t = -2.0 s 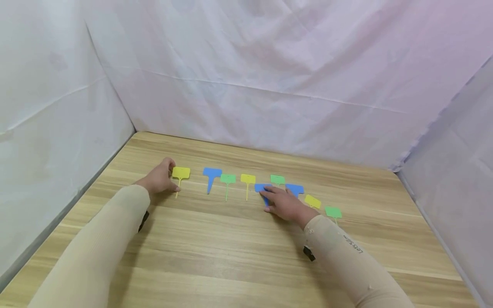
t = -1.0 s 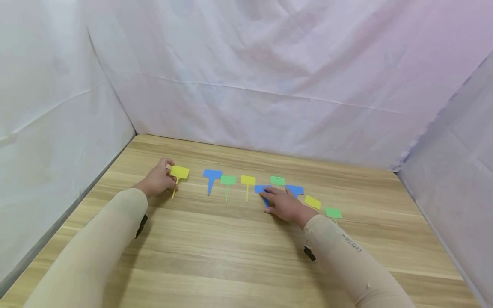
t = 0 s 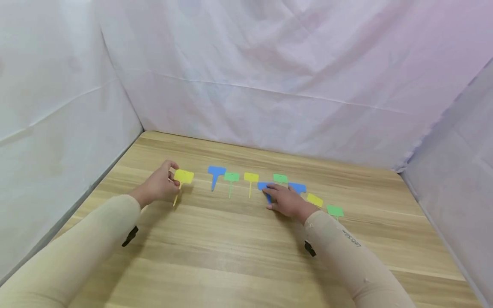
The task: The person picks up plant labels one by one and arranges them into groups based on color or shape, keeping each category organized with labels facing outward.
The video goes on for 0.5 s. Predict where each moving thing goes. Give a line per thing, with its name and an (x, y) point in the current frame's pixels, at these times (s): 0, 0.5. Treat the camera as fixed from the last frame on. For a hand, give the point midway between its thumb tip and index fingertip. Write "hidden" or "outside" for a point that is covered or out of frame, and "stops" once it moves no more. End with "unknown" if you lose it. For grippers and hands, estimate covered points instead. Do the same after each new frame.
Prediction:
yellow plant label: (183, 178) (183, 190)
left hand: (177, 181) (177, 194)

